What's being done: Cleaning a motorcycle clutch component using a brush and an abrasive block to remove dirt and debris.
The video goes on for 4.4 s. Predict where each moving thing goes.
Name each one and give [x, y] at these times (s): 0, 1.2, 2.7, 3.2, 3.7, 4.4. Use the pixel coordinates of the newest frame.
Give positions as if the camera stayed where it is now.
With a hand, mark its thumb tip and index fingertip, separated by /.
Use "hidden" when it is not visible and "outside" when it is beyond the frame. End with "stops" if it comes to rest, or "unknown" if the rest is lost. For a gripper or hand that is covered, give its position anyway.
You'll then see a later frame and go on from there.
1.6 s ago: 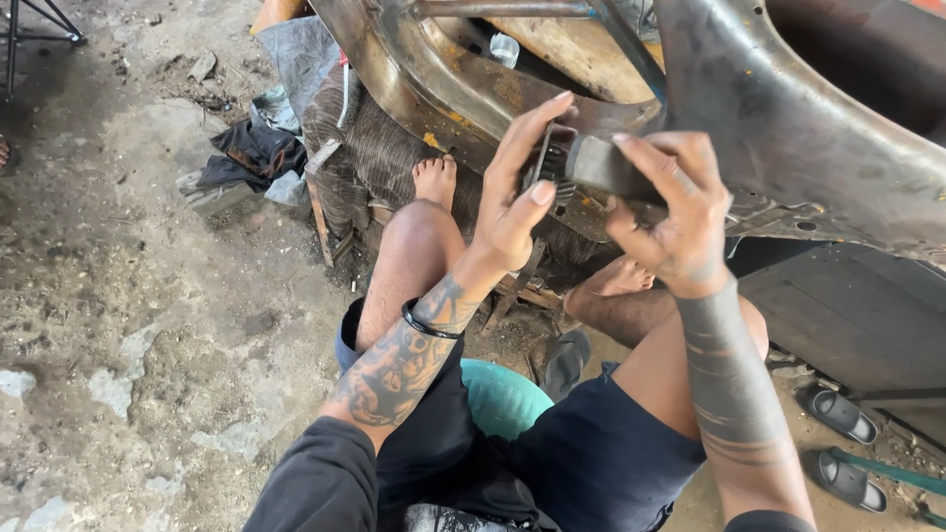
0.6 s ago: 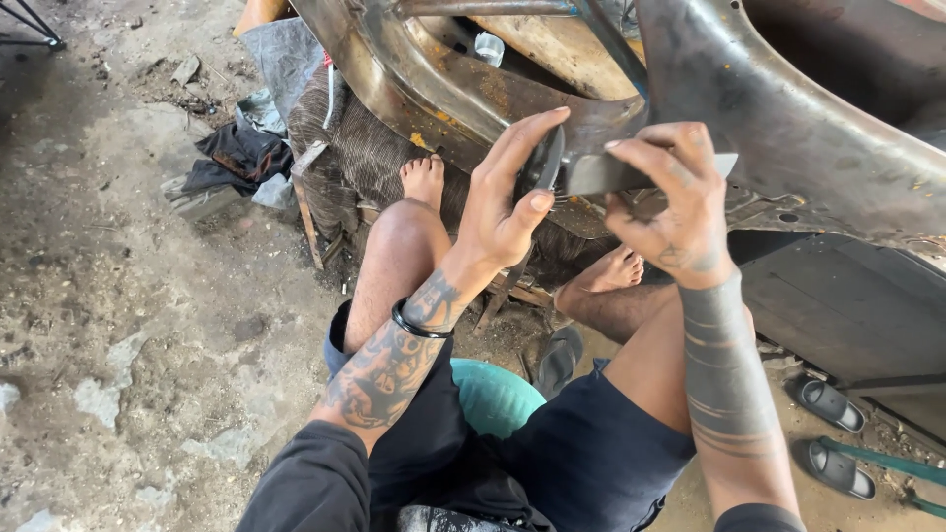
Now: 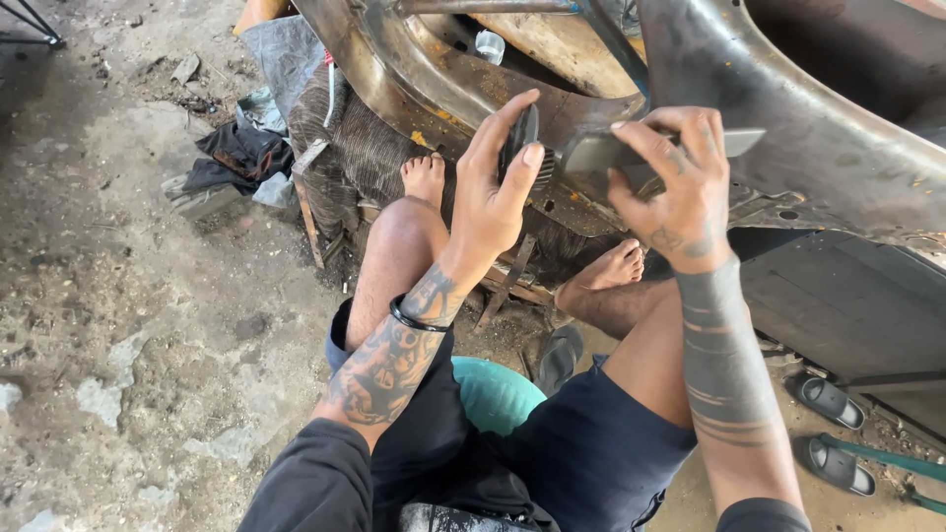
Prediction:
long flat dark brush: [650, 151] [640, 154] [584, 164] [569, 163] [588, 164] [589, 178]
left hand: [534, 147]/[537, 96] [511, 134]/[526, 96] [488, 126]/[537, 98] [488, 125]/[534, 105] [490, 125]/[544, 107] [511, 136]/[559, 105]
right hand: [615, 162]/[615, 130] [593, 164]/[594, 136] [572, 182]/[580, 132] [568, 184]/[567, 137] [582, 182]/[580, 144] [582, 194]/[591, 148]

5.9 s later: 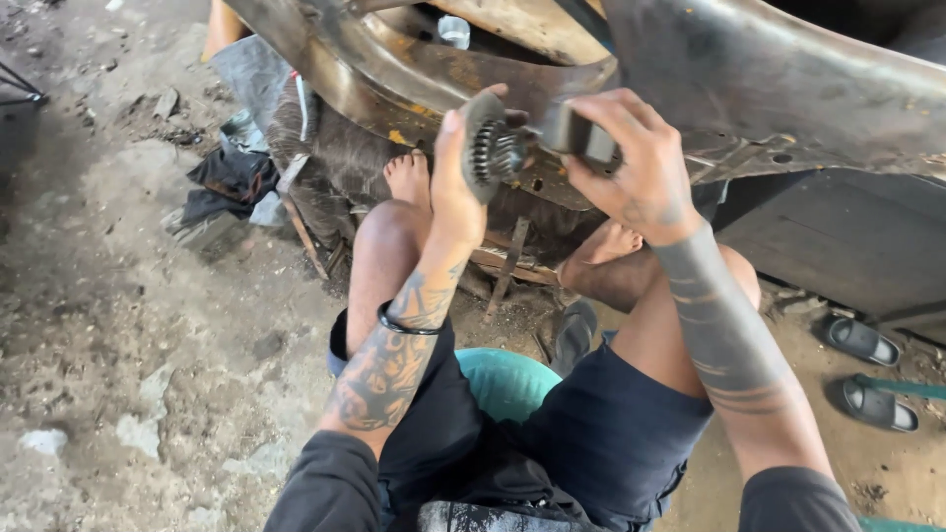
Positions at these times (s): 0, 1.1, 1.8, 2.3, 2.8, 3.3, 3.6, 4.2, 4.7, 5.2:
round metal clutch gear: [489, 148] [457, 143] [459, 139] [491, 147] [487, 142] [488, 148] [469, 144] [457, 136] [455, 141] [463, 137]
long flat dark brush: [579, 133] [513, 154] [556, 165] [531, 164] [529, 182] [526, 201] [556, 192] [563, 253] [569, 231] [561, 196]
left hand: [454, 119]/[504, 94] [406, 119]/[460, 87] [430, 131]/[455, 80] [453, 133]/[479, 91] [447, 132]/[469, 90] [452, 129]/[473, 95] [432, 122]/[459, 93] [414, 115]/[451, 99] [410, 123]/[446, 107] [420, 119]/[453, 97]
right hand: [570, 157]/[567, 107] [518, 173]/[516, 121] [557, 172]/[578, 83] [525, 166]/[526, 91] [525, 175]/[534, 88] [521, 193]/[518, 103] [542, 174]/[545, 161] [534, 221]/[510, 165] [543, 200]/[528, 155] [541, 175]/[527, 138]

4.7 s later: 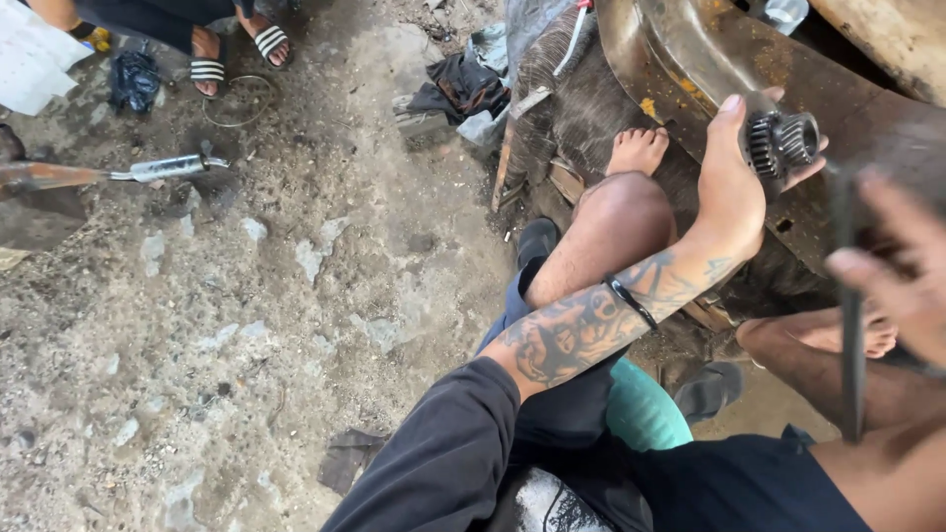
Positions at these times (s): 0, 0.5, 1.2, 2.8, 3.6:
round metal clutch gear: [774, 142] [799, 142] [781, 150] [780, 146] [802, 152]
long flat dark brush: [851, 303] [885, 263] [840, 285] [817, 265] [832, 263]
left hand: [735, 102]/[789, 98] [764, 102]/[817, 91] [747, 107]/[799, 102] [746, 102]/[799, 91] [765, 105]/[819, 98]
right hand: [840, 254]/[852, 194] [876, 227]/[882, 176] [837, 246]/[864, 155] [822, 239]/[855, 150] [825, 249]/[861, 163]

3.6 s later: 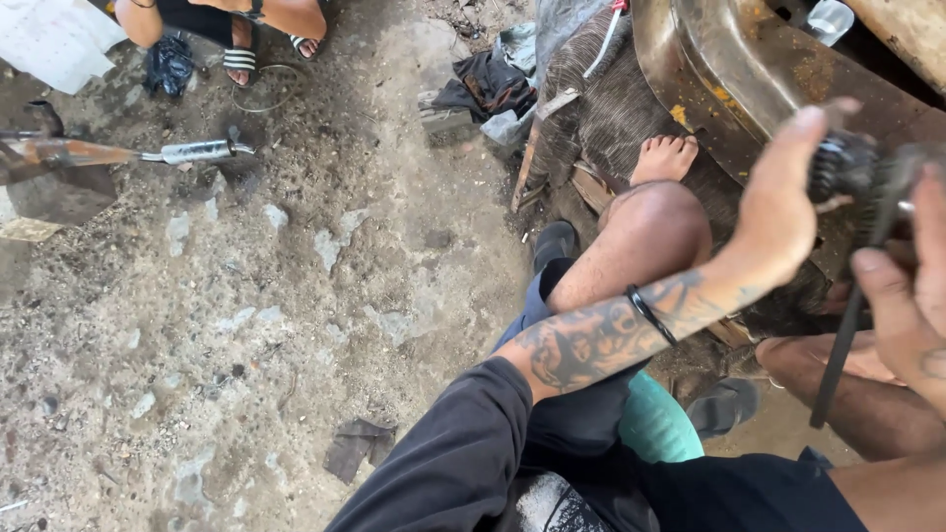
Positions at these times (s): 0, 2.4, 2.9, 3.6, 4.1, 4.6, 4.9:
round metal clutch gear: [838, 166] [878, 169] [857, 161] [867, 165] [815, 143] [822, 159] [779, 124]
long flat dark brush: [863, 281] [905, 263] [872, 269] [874, 270] [875, 271] [919, 265] [890, 259]
left hand: [802, 116]/[859, 111] [835, 109]/[890, 98] [818, 105]/[875, 94] [834, 98]/[887, 104] [787, 94]/[841, 86] [802, 107]/[849, 117] [743, 89]/[792, 66]
right hand: [856, 267]/[900, 179] [907, 229]/outside [880, 243]/[924, 160] unknown

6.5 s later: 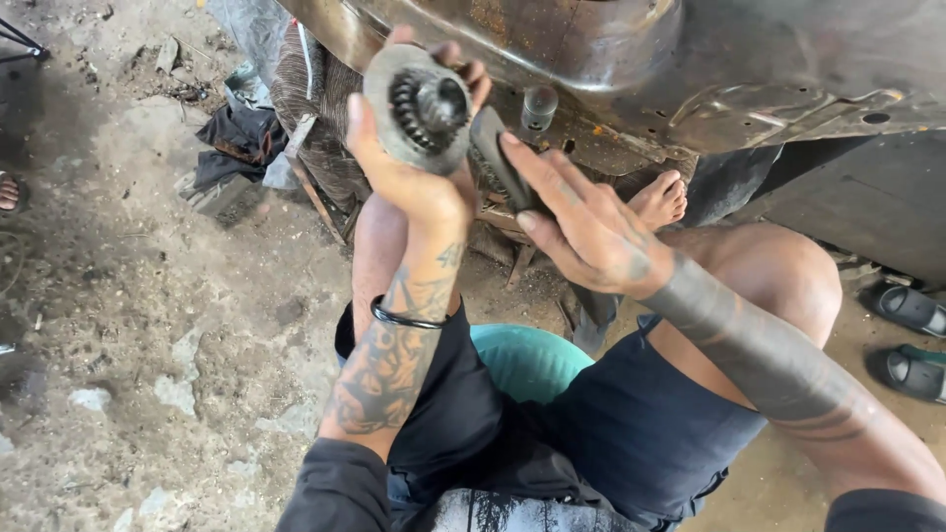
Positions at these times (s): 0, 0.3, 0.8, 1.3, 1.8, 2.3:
round metal clutch gear: [420, 108] [423, 118] [453, 116] [469, 121] [472, 128] [421, 161]
long flat dark brush: [525, 189] [523, 193] [539, 178] [535, 145] [572, 124] [667, 284]
left hand: [370, 102]/[428, 39] [382, 117]/[432, 53] [398, 116]/[447, 44] [397, 112]/[464, 36] [413, 125]/[474, 51] [310, 121]/[452, 51]
right hand: [527, 207]/[527, 133] [536, 208]/[532, 131] [546, 202]/[538, 135] [548, 183]/[553, 112] [552, 178]/[558, 109] [677, 234]/[674, 182]

